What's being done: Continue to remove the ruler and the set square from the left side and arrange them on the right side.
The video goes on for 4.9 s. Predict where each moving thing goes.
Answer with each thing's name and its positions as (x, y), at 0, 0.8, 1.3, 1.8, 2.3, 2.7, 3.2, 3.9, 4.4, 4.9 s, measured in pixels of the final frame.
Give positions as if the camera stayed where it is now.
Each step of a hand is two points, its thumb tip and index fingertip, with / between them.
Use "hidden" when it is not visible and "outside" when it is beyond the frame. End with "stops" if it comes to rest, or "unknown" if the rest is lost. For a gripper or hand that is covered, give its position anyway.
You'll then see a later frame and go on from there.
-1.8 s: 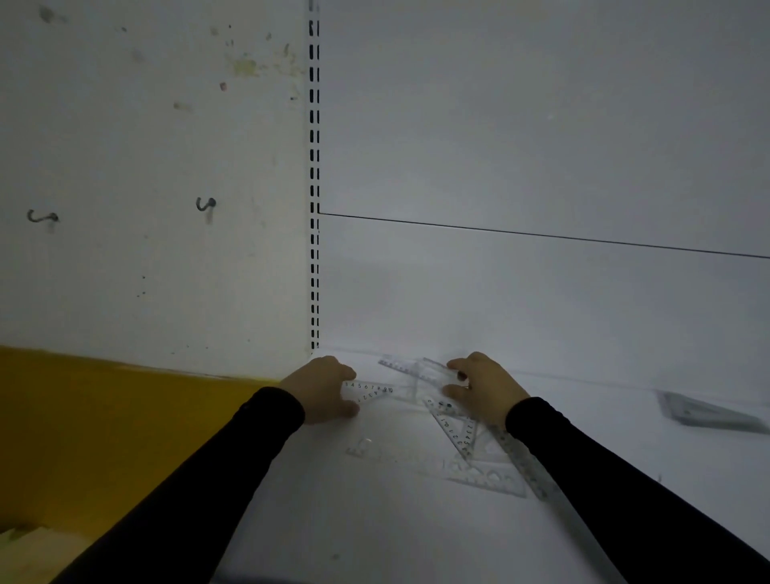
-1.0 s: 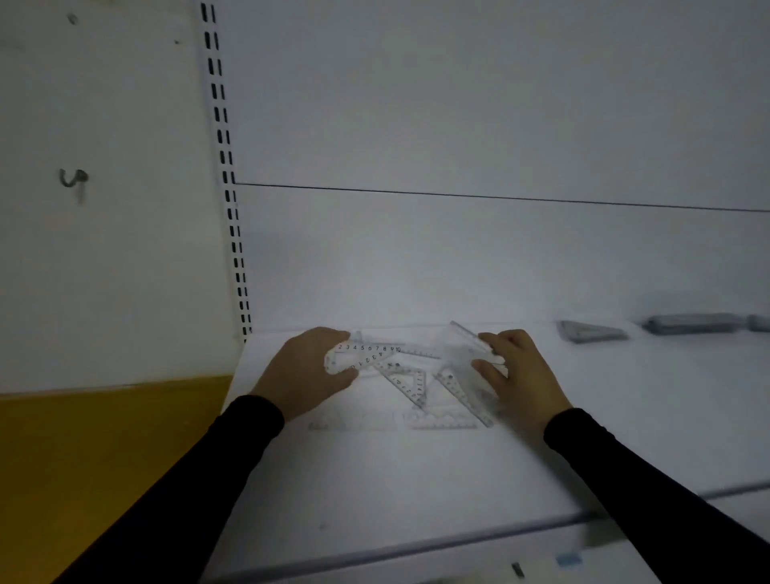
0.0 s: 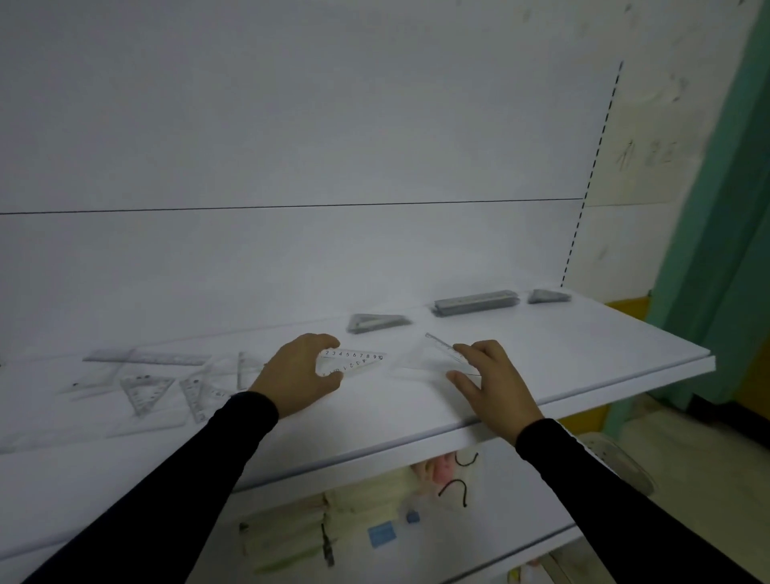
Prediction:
clear set square with dark markings: (345, 360) (380, 319) (370, 321) hidden hidden hidden hidden hidden hidden hidden
clear long set square: (431, 359) (429, 327) (378, 313) (372, 318) hidden hidden hidden hidden hidden hidden
clear straight ruler: (144, 358) (144, 358) (144, 358) (144, 358) (144, 358) (144, 358) (144, 358) (144, 358) (171, 344) (186, 349)
left hand: (339, 369)/(338, 339) (373, 316)/(367, 299) (362, 346)/(324, 341) (358, 351)/(321, 336) (323, 350)/(276, 340) (173, 396)/(123, 389) (80, 391)/(62, 374) (68, 393)/(73, 390) (122, 385)/(113, 370) (122, 387)/(109, 373)
right hand: (451, 372)/(454, 346) (445, 336)/(446, 319) (390, 319)/(387, 308) (383, 321)/(380, 307) (352, 333)/(342, 314) (264, 363)/(253, 344) (152, 362)/(166, 351) (146, 360)/(157, 354) (177, 343)/(180, 328) (195, 347)/(196, 328)

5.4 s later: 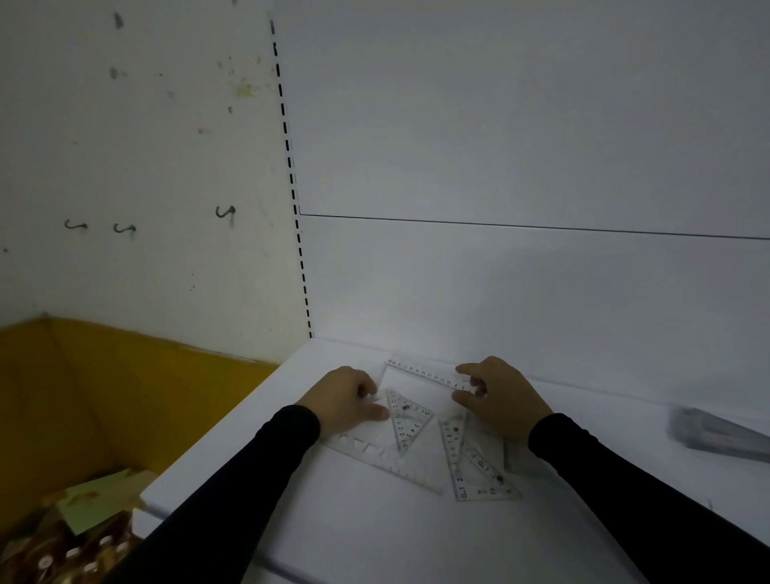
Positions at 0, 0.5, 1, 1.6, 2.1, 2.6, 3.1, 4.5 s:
clear straight ruler: (434, 374) (439, 370) (459, 360) (615, 407) outside outside outside outside
small clear set square: (373, 391) (373, 383) (356, 379) (488, 402) outside outside outside outside
left hand: (389, 410)/(373, 391) (382, 393)/(383, 369) (354, 368)/(366, 355) (493, 417)/(490, 375) outside outside outside outside
right hand: (454, 387)/(455, 361) (457, 384)/(459, 359) (478, 377)/(481, 351) (653, 439)/(661, 407) outside outside outside outside

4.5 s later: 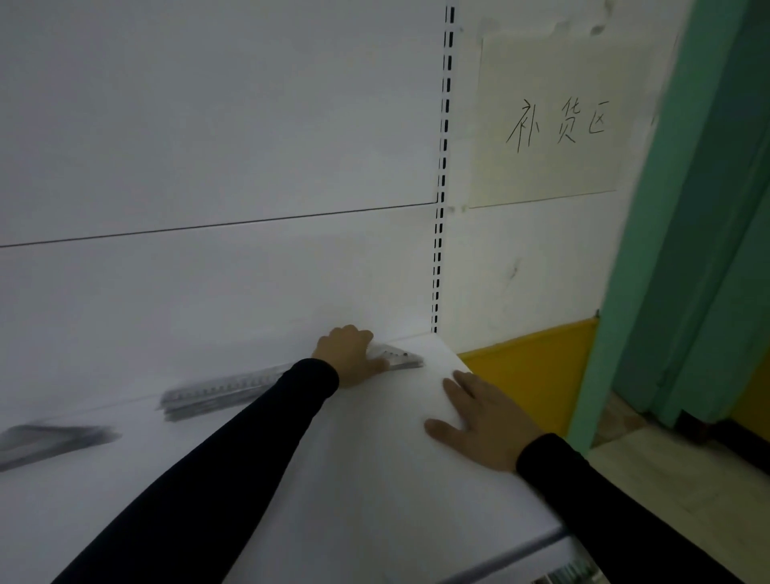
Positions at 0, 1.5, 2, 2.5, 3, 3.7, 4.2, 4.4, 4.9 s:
right hand: (429, 421)/(446, 371) outside outside outside outside outside outside outside outside

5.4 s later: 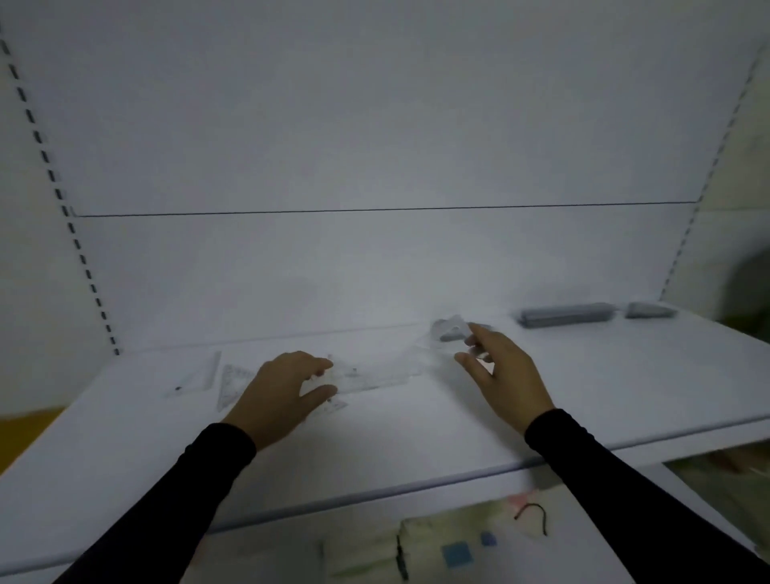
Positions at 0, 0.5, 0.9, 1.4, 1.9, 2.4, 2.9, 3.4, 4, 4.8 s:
clear stencil ruler with wavy edge: (361, 378) (564, 344) (581, 308) (587, 306) (592, 307) (592, 307) (592, 307) (592, 307) hidden hidden
small clear set square: (445, 341) (656, 328) (677, 306) (674, 298) (670, 303) (686, 301) (714, 298) hidden hidden hidden
clear long set square with a dot: (199, 377) (199, 377) (199, 377) (199, 377) (199, 377) (199, 377) (199, 377) (199, 377) (199, 377) (145, 392)
small clear set square with a dot: (342, 374) (342, 374) (342, 374) (342, 374) (342, 374) (342, 374) (342, 374) (342, 374) (342, 374) (216, 384)
small set square with dark markings: (232, 385) (232, 385) (232, 385) (232, 385) (232, 385) (232, 385) (232, 385) (232, 385) (232, 385) (167, 401)
left hand: (339, 385)/(331, 365) (537, 349)/(525, 334) (562, 306)/(551, 296) (581, 303)/(562, 295) (674, 342)/(593, 336) (675, 343)/(596, 332) (645, 343)/(573, 335) (493, 415)/(437, 399) (318, 439)/(274, 420) (151, 399)/(128, 386)
right hand: (459, 355)/(458, 328) (661, 343)/(660, 320) (682, 320)/(681, 301) (681, 308)/(676, 292) (668, 308)/(663, 308) (680, 304)/(666, 290) (667, 317)/(625, 302) (534, 378)/(501, 344) (344, 404)/(337, 383) (201, 403)/(195, 372)

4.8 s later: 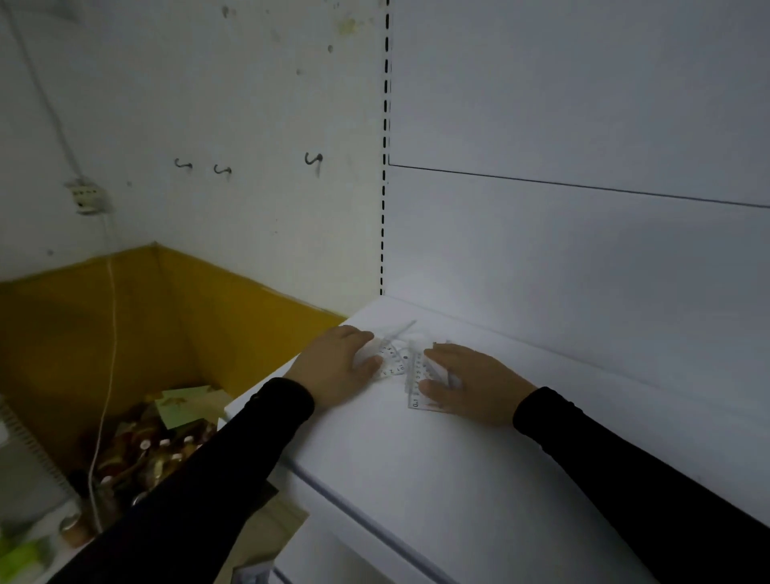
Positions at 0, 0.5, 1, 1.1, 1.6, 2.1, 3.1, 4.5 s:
clear long set square with a dot: (383, 341) (358, 329) (359, 328) (358, 329) (358, 321) (383, 326) outside outside
small clear set square with a dot: (439, 365) (443, 357) (447, 353) (443, 348) (450, 346) (456, 350) outside outside
left hand: (383, 356)/(372, 332) (333, 329)/(332, 344) (348, 336)/(327, 337) (344, 335)/(339, 327) (351, 339)/(346, 311) (371, 343)/(371, 298) outside outside
right hand: (420, 383)/(425, 345) (426, 353)/(440, 358) (430, 350)/(446, 353) (434, 348)/(451, 343) (454, 347)/(461, 332) (457, 357)/(476, 339) outside unknown

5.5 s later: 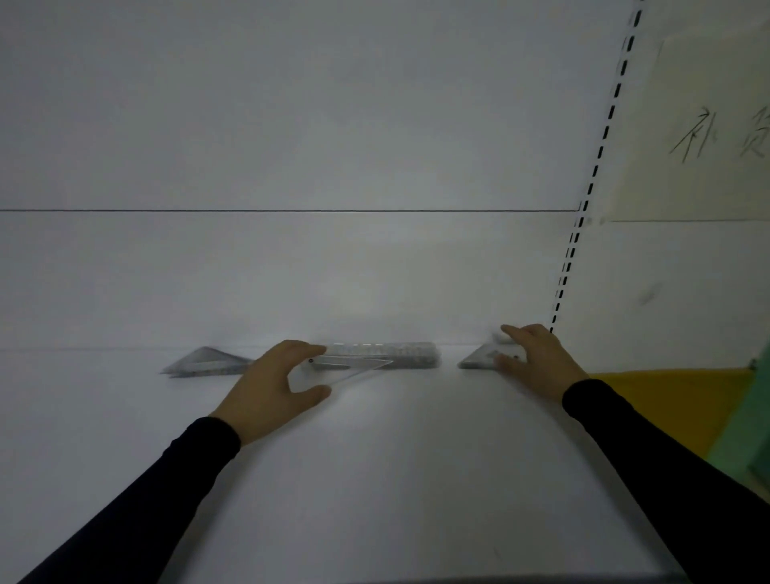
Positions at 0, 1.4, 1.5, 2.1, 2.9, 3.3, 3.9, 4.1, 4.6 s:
clear long set square with a dot: (340, 370) (206, 349) (205, 353) (203, 358) stops
small clear set square with a dot: (491, 354) (415, 354) (415, 354) (415, 354) hidden hidden hidden hidden hidden
left hand: (330, 387)/(328, 348) (85, 412)/(118, 385) (84, 411)/(119, 382) (86, 414)/(123, 376) outside outside outside outside outside
right hand: (495, 354)/(502, 327) (210, 355)/(228, 329) (205, 360)/(223, 337) (168, 362)/(194, 335) outside outside outside outside outside

